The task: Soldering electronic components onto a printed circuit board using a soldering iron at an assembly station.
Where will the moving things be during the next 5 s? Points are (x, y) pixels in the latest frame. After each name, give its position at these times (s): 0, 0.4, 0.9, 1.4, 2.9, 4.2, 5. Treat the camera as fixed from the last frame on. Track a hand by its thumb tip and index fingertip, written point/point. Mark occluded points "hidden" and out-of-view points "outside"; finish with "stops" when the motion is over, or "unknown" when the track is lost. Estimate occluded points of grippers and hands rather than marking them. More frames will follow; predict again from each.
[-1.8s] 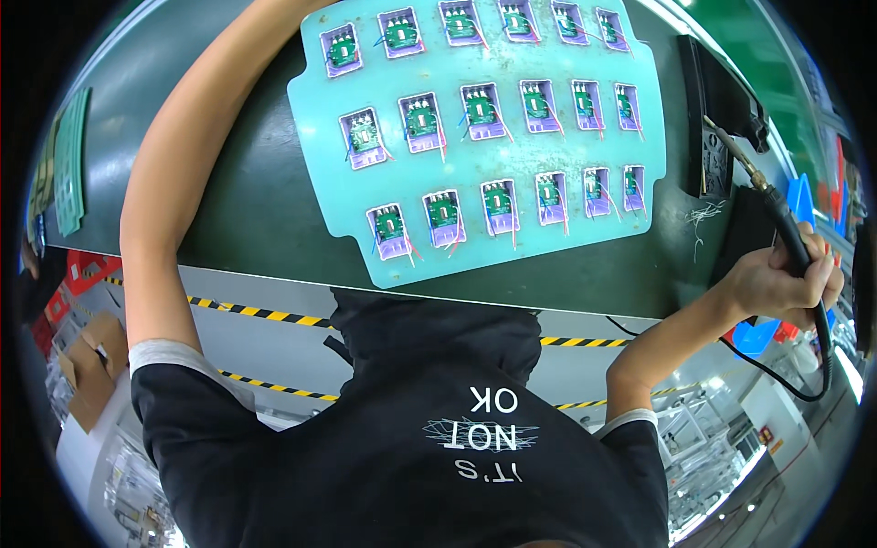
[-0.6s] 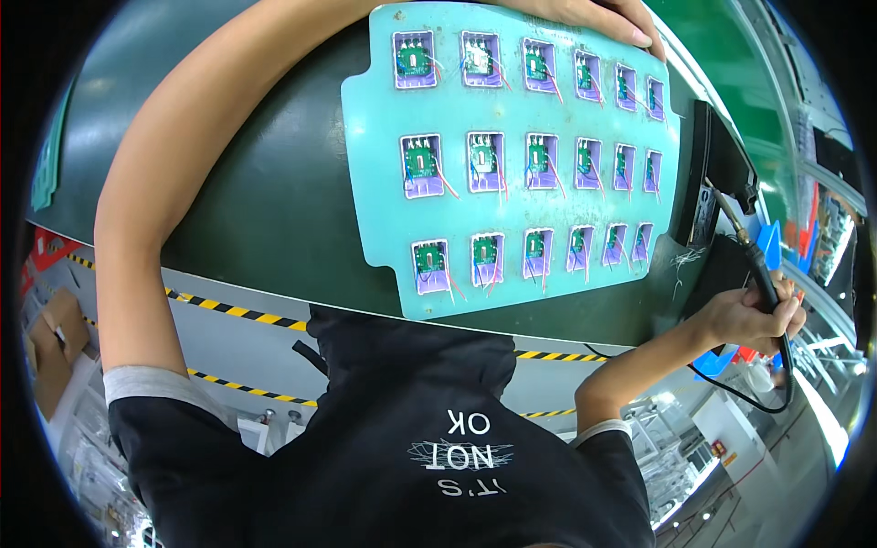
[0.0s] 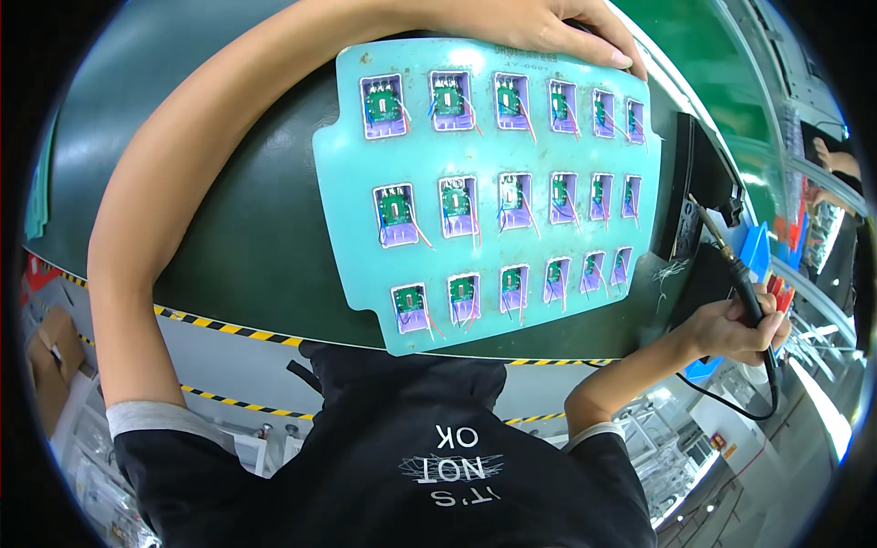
black-handled soldering iron: (737, 274) (733, 276) (733, 275) (732, 274) (732, 285) (745, 280) (724, 204)
teal fixture cover plate with windows: (496, 199) (492, 207) (486, 212) (487, 204) (477, 197) (428, 159) (460, 150)
left hand: (632, 63)/(636, 75) (628, 65)/(636, 77) (624, 60)/(634, 74) (615, 53)/(625, 66) (592, 62)/(605, 76) (527, 41)/(546, 45) (564, 41)/(578, 51)
right hand: (780, 311)/(758, 317) (779, 323)/(757, 322) (776, 322)/(752, 322) (774, 320)/(752, 318) (770, 332)/(751, 324) (766, 318)/(746, 316) (745, 207)/(734, 208)

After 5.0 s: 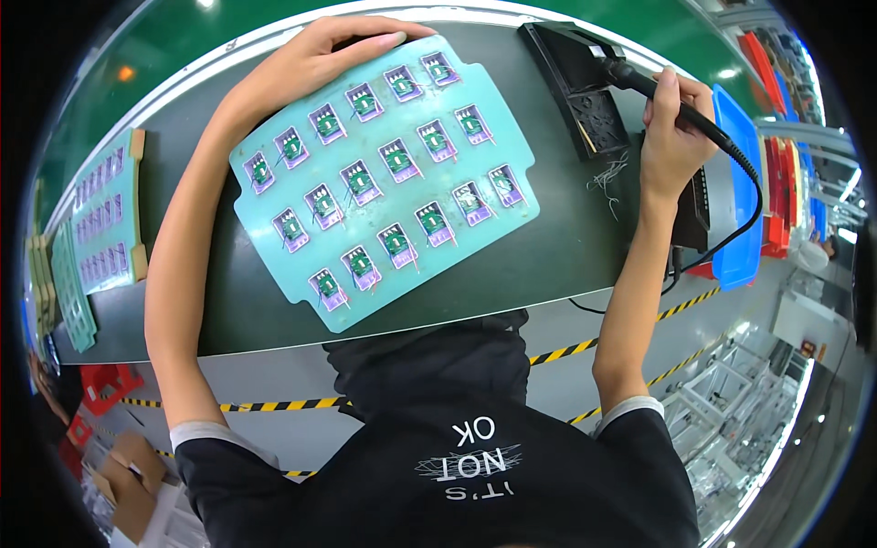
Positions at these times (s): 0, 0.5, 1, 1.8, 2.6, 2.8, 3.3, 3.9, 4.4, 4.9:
teal fixture cover plate with windows: (380, 170) (383, 172) (385, 175) (378, 171) (354, 148) (319, 66) outside outside outside outside
yellow fixture tray of circuit modules: hidden hidden hidden hidden hidden (346, 91) outside outside outside outside
left hand: (398, 43)/(426, 41) (379, 26)/(413, 21) (192, 179)/(217, 162) (210, 163)/(246, 164) (200, 157)/(232, 136) (193, 106)/(224, 81) outside outside outside outside
right hand: (661, 70)/(656, 80) (640, 71)/(647, 69) (573, 205)/(580, 205) (500, 237)/(539, 207) (499, 239)/(543, 212) (496, 248)/(542, 217) (490, 251)/(539, 229) (491, 248)/(537, 237) (493, 240)/(527, 228) (496, 232)/(531, 225)

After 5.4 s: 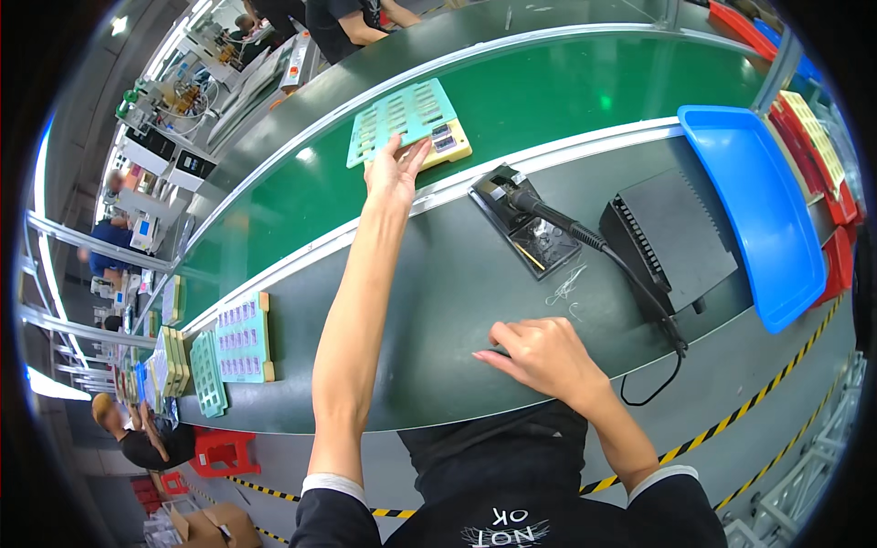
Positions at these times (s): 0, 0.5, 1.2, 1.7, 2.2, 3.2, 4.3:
teal fixture cover plate with windows: (399, 119) (309, 111) (189, 386) (210, 377) (215, 375) (208, 378) (208, 378)
teal-covered fixture tray of circuit modules: (243, 340) (243, 340) (243, 340) (243, 340) (243, 340) (295, 306) (409, 350)
left hand: (394, 133)/(401, 135) (306, 166)/(316, 159) (182, 427)/(187, 418) (208, 415)/(221, 426) (212, 410)/(222, 424) (251, 278)/(261, 283) (393, 250)/(409, 243)
right hand: (481, 355)/(512, 347) (490, 355)/(514, 345) (500, 345)/(515, 340) (500, 334)/(514, 334) (484, 348)/(504, 345) (455, 350)/(474, 346) (439, 451)/(449, 432)

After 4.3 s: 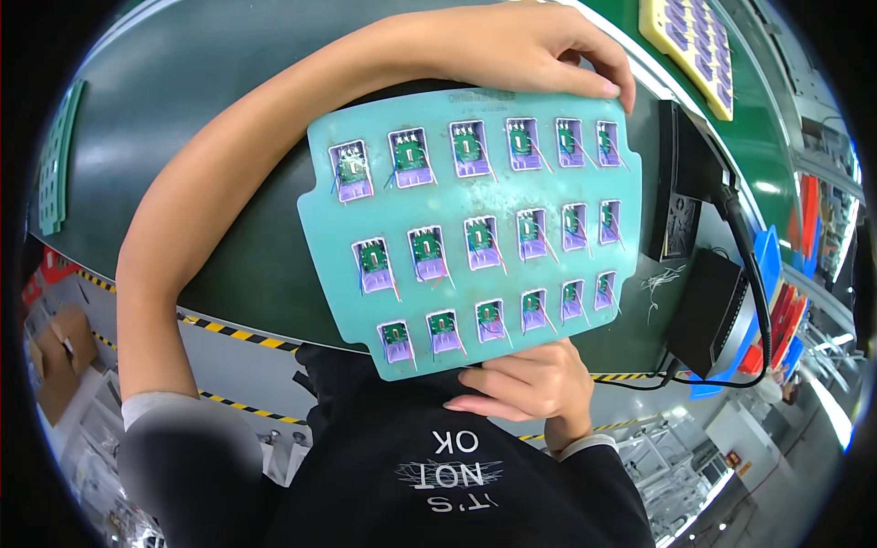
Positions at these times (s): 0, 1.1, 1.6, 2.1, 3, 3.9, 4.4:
left hand: (611, 93)/(617, 99) (614, 90)/(623, 99) (619, 91)/(625, 100) (609, 107)/(605, 108) (588, 109)/(597, 101) (609, 110)/(612, 98) (615, 111)/(617, 101)

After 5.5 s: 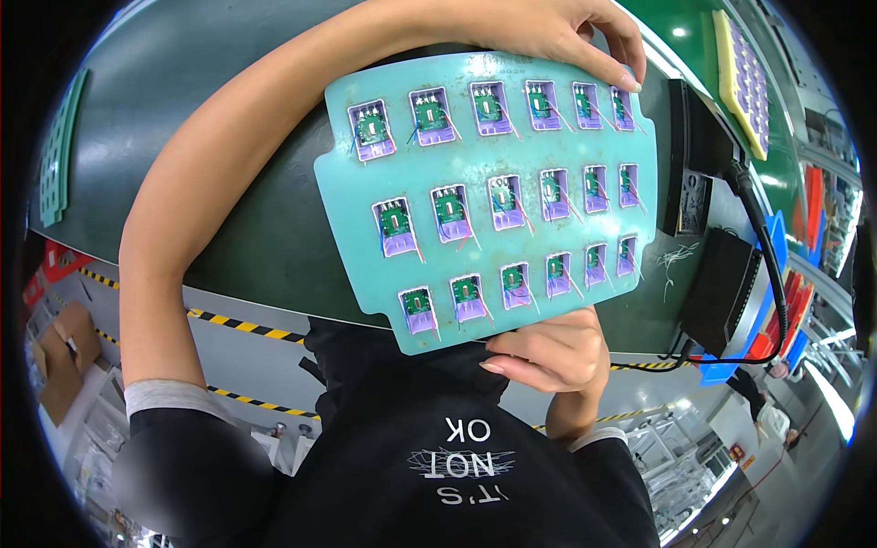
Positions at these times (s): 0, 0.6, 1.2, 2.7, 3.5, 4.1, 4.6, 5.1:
black-handled soldering iron: (747, 192) (747, 192) (747, 192) (747, 192) (747, 192) (774, 271) (707, 309) (661, 290)
teal-covered fixture tray of circuit modules: (503, 197) (503, 195) (503, 196) (502, 196) (514, 176) (486, 158) (478, 137) (485, 155)
left hand: (635, 87)/(632, 79) (635, 87)/(629, 75) (639, 88)/(628, 76) (627, 87)/(632, 79) (591, 44)/(631, 56) (607, 52)/(619, 50) outside (580, 3)/(594, 6)

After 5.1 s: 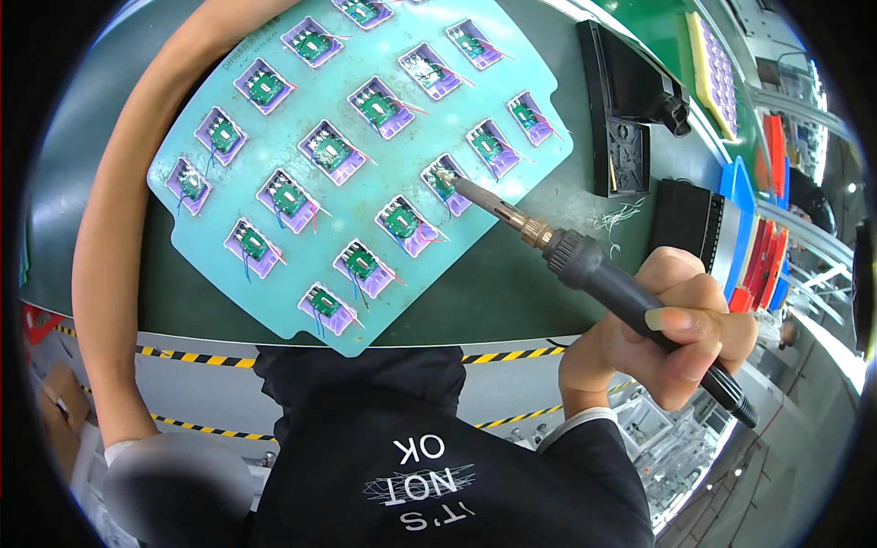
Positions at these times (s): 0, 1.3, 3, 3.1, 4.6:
black-handled soldering iron: (581, 262) (591, 266) (687, 242) (687, 241) (604, 264)
teal-covered fixture tray of circuit modules: (349, 144) (369, 143) (359, 153) (360, 156) (349, 159)
right hand: (700, 368)/(672, 323) (695, 365)/(671, 334) (767, 329)/(742, 308) (766, 327)/(742, 306) (701, 387)/(677, 313)

